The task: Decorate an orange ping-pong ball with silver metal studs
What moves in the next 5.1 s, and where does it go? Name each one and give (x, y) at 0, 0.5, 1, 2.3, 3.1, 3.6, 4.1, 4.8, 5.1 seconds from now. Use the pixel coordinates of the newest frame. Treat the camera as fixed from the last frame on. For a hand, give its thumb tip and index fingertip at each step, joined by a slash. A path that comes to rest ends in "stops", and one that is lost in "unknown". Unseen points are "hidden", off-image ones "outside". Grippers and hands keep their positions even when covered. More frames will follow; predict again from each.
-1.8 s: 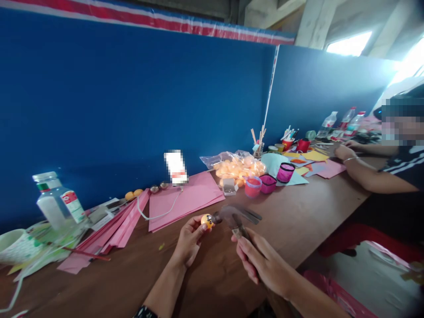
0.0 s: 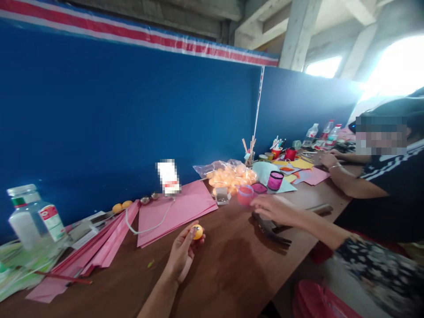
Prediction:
orange ping-pong ball with silver studs: (197, 232) (196, 232) (197, 233) (197, 233) (197, 233) (198, 232) (193, 231) (188, 229) (187, 229)
left hand: (195, 230)/(196, 221) (195, 230)/(195, 222) (195, 229)/(197, 221) (195, 229)/(197, 222) (195, 230)/(197, 222) (195, 230)/(197, 222) (192, 230)/(191, 222) (185, 229)/(186, 220) (180, 229)/(183, 218)
right hand: (257, 210)/(252, 208) (222, 198)/(221, 200) (224, 197)/(222, 198) (223, 195)/(223, 197) (221, 200)/(222, 201) (222, 197)/(221, 199) (194, 211)/(192, 214) (196, 218)/(195, 218) (196, 217)/(195, 218)

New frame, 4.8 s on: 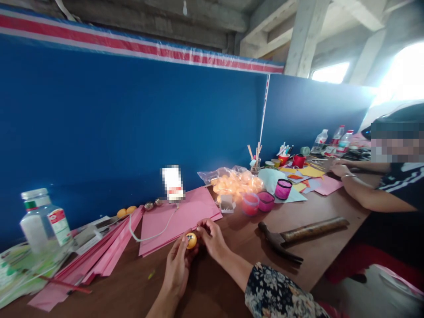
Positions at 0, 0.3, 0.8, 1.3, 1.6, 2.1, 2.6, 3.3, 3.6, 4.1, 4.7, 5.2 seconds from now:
right hand: (199, 228)/(198, 228) (199, 228)/(199, 228) (198, 227)/(197, 228) (199, 227)/(198, 229) (197, 229)/(197, 231) (196, 233)/(196, 236) (196, 233)/(196, 238) (196, 234)/(195, 240) stops

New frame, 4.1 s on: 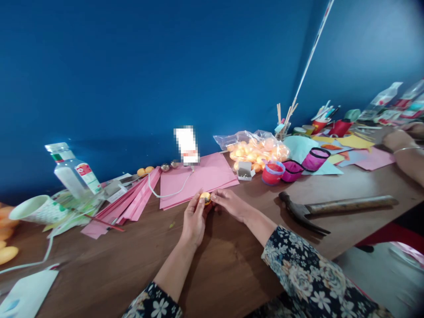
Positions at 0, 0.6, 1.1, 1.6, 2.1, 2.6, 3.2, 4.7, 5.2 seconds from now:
claw hammer with wooden handle: (327, 208) (327, 208) (327, 208) (327, 208) (327, 208) (327, 208) (327, 208) (286, 233) (243, 224)
left hand: (204, 199)/(202, 189) (205, 200)/(202, 189) (204, 200)/(202, 189) (205, 200)/(202, 189) (205, 200)/(203, 190) (203, 198)/(203, 188) (205, 200)/(203, 188) (205, 200)/(207, 193) (204, 200)/(210, 197)
right hand: (212, 197)/(211, 201) (212, 197)/(211, 202) (212, 198)/(211, 201) (212, 198)/(212, 201) (210, 198)/(213, 200) (212, 196)/(211, 195) (213, 195)/(211, 196) (285, 238)/(279, 232) (242, 233)/(238, 230)

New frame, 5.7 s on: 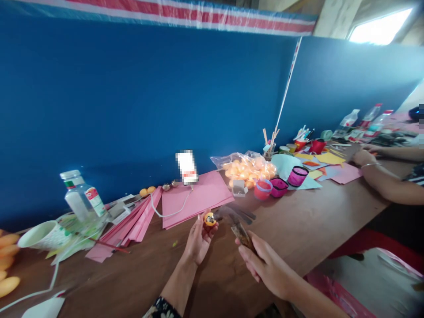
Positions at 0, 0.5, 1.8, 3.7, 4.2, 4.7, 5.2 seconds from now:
claw hammer with wooden handle: (244, 237) (244, 236) (247, 236) hidden (248, 238) (244, 239) (277, 241)
left hand: (203, 217)/(209, 210) (208, 220)/(209, 210) (208, 219)/(208, 209) (217, 226)/(213, 211) (212, 223)/(211, 212) stops

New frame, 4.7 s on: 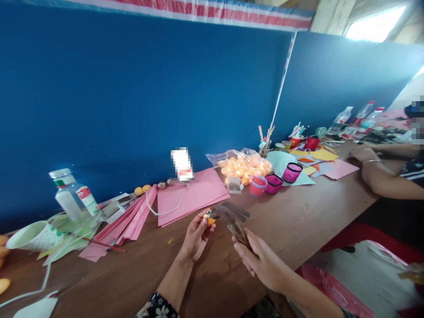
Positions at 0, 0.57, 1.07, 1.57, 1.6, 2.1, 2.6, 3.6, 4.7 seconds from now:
orange ping-pong ball with silver studs: (209, 218) (207, 220) (206, 217) (206, 217) (206, 217) (206, 217) (207, 217) (206, 218) (198, 212)
claw hammer with wooden handle: (238, 234) (271, 236) (303, 231) (309, 213) (309, 213) (311, 208) stops
left hand: (208, 219)/(209, 210) (205, 218)/(207, 207) (204, 217)/(206, 208) (202, 215)/(206, 208) (202, 215)/(206, 208) (203, 215)/(206, 208) (202, 214)/(207, 209) (199, 214)/(207, 209) (195, 214)/(194, 205)
right hand: (239, 242)/(235, 243) (269, 240)/(266, 234) (295, 230)/(288, 223) (300, 215)/(293, 209) (300, 215)/(292, 209) (303, 210)/(294, 204) (239, 186)/(237, 189) (232, 187)/(232, 186) (210, 206)/(210, 204)

